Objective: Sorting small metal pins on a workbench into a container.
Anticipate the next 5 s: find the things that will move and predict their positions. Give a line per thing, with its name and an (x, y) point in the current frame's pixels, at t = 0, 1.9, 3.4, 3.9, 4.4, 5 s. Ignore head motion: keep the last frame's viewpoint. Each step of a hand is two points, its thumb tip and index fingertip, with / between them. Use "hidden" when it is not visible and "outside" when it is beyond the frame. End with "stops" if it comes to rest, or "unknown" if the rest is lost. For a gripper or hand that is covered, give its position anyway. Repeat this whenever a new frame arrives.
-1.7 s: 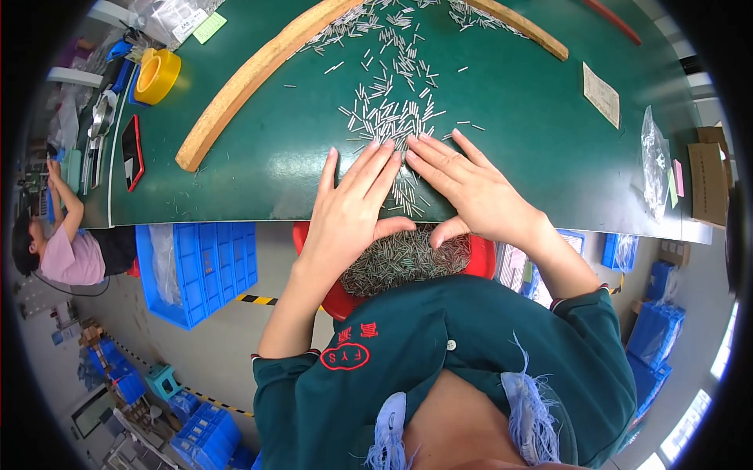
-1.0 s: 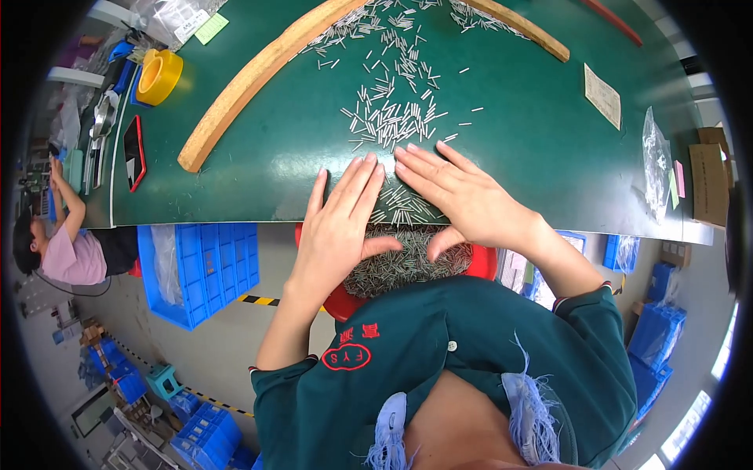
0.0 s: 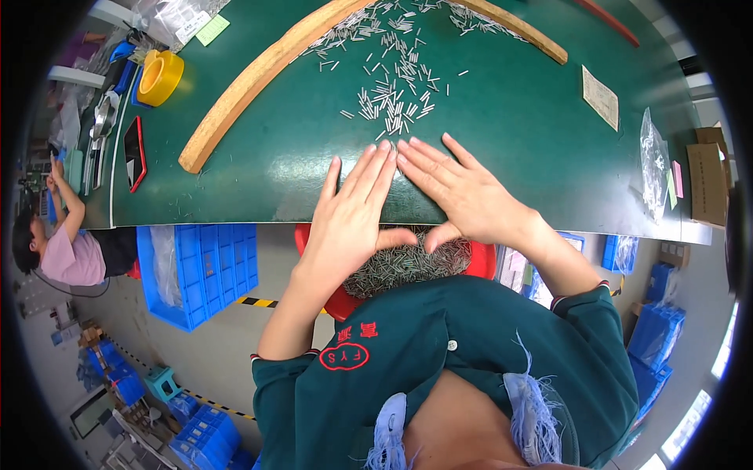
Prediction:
pile of small metal pins: (393, 117) (400, 107) (401, 176) (407, 203) (398, 68) (392, 68)
left hand: (417, 246)/(391, 154) (421, 198)/(390, 114) (407, 266)/(399, 193) (405, 261)/(396, 182) (399, 169)/(378, 115) (376, 123)/(371, 86)
right hand: (425, 257)/(401, 156) (421, 206)/(409, 114) (446, 264)/(414, 174) (435, 262)/(406, 173) (425, 183)/(416, 96) (402, 142)/(394, 76)

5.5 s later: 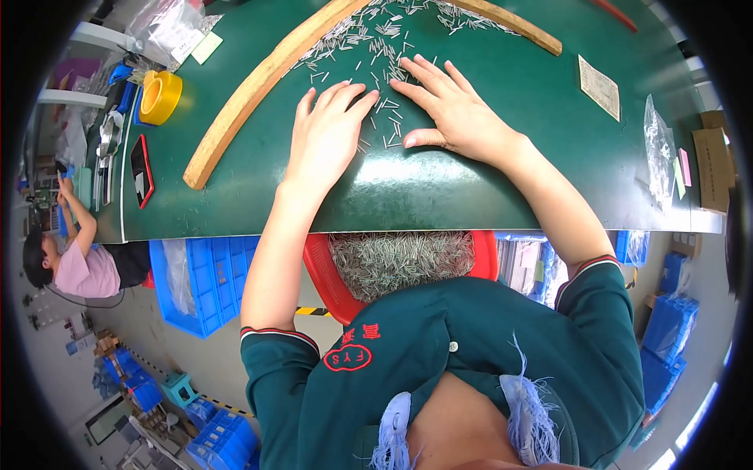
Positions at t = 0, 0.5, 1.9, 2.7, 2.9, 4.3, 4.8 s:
pile of small metal pins: (384, 68) (384, 56) (405, 190) (410, 200) (411, 207) (379, 44) (395, 36)
left hand: (357, 116)/(371, 92) (270, 164)/(269, 141) (424, 269)/(393, 170) (414, 262)/(402, 202) (414, 254)/(401, 184) (254, 88)/(252, 63) (376, 16)/(386, 3)
right hand: (400, 148)/(394, 80) (427, 100)/(443, 47) (423, 266)/(409, 165) (434, 267)/(422, 178) (424, 265)/(410, 169) (510, 33)/(508, 14) (493, 33)/(490, 23)

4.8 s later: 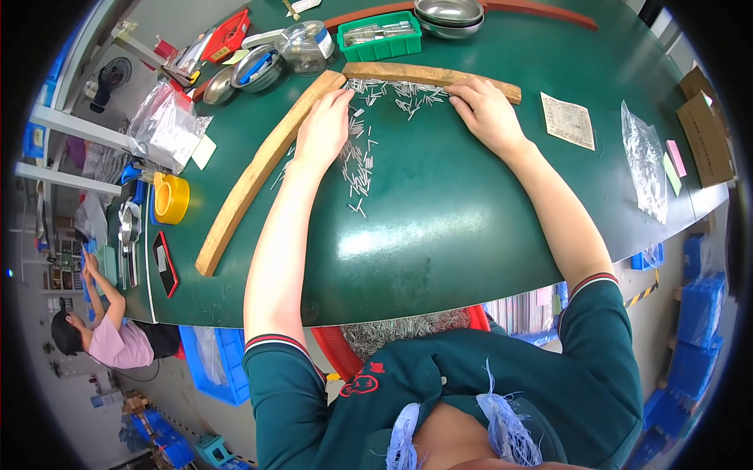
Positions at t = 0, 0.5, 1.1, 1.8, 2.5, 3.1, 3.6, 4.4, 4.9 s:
pile of small metal pins: (367, 123) (379, 113) (384, 113) (350, 139) (364, 164) (367, 167) (367, 172) (370, 165) (370, 165)
left hand: (344, 109)/(351, 92) (368, 91)/(379, 81) (385, 91)/(395, 82) (305, 161)/(301, 143) (343, 156)/(340, 136) (305, 154)/(302, 140) (331, 148)/(334, 137) (308, 139)/(305, 128) (326, 149)/(324, 135)
right hand: (454, 100)/(450, 88) (425, 104)/(422, 88) (406, 96)/(404, 83) (355, 102)/(361, 81) (346, 148)/(339, 129) (405, 86)/(409, 72) (338, 141)/(329, 123) (425, 148)/(414, 112) (449, 100)/(432, 81)

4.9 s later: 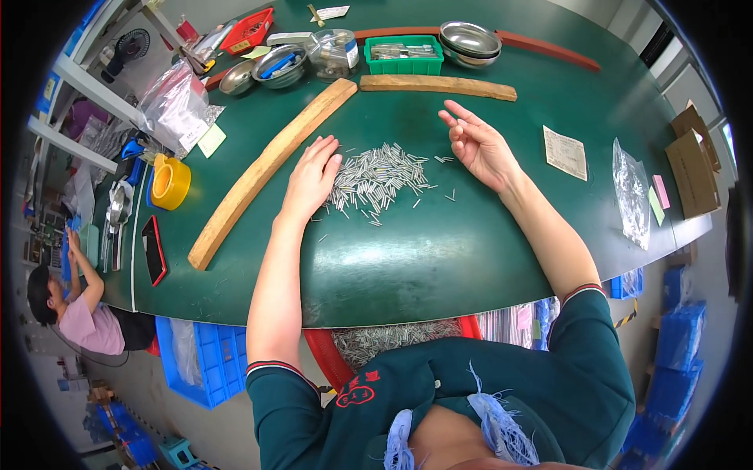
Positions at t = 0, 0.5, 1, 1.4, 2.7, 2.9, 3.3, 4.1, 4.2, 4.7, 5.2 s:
pile of small metal pins: (376, 177) (376, 177) (383, 176) (377, 184) (379, 241) (376, 245) (376, 237) (372, 244) stops
left hand: (336, 156)/(334, 143) (337, 157)/(335, 144) (366, 169)/(362, 144) (369, 177)/(363, 148) (397, 255)/(367, 201) (397, 260)/(366, 205) (383, 244)/(343, 198) (390, 337)/(358, 289) (393, 330)/(362, 280) (408, 339)/(393, 287) (389, 359)/(370, 309)
right hand: (460, 123)/(445, 103) (464, 126)/(448, 103) (421, 183)/(418, 131) (367, 206)/(363, 147) (353, 209)/(352, 192) (349, 218)/(350, 196) (356, 209)/(346, 184) (422, 341)/(412, 266) (424, 326)/(419, 251) (420, 345)/(398, 277) unknown

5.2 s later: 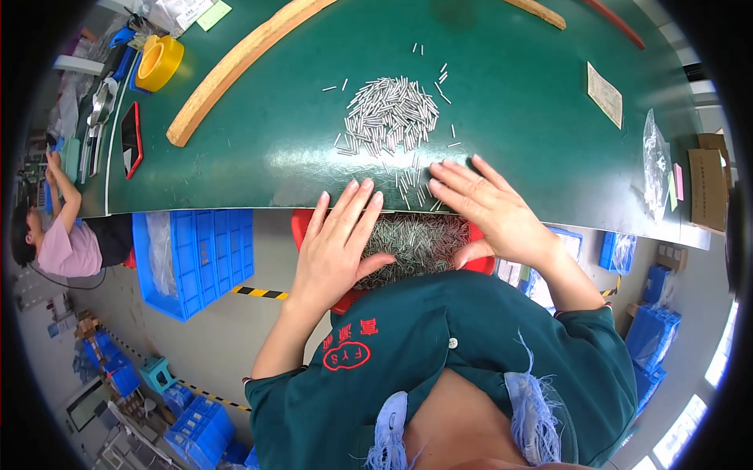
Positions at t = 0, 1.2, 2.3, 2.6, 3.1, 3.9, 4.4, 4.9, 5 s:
left hand: (389, 262)/(379, 196) (403, 221)/(391, 150) (400, 254)/(392, 184) (403, 250)/(397, 178) (429, 222)/(423, 157) (278, 202)/(268, 167) (399, 245)/(399, 196) (408, 229)/(385, 154) (416, 218)/(393, 142)

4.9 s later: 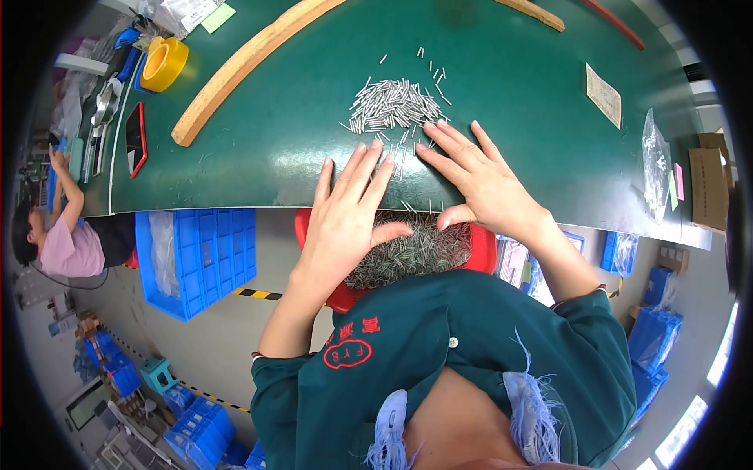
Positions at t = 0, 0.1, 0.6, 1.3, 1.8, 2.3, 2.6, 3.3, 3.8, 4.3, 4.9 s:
left hand: (408, 228)/(385, 154) (417, 217)/(394, 142) (400, 219)/(376, 141) (417, 235)/(400, 152) (411, 228)/(397, 149) (407, 243)/(398, 162) (404, 240)/(389, 156) (422, 250)/(414, 169) (407, 270)/(404, 204) (415, 260)/(418, 201) (385, 198)/(350, 122)
right hand: (436, 236)/(419, 142) (438, 235)/(423, 139) (434, 220)/(429, 128) (433, 249)/(415, 151) unknown

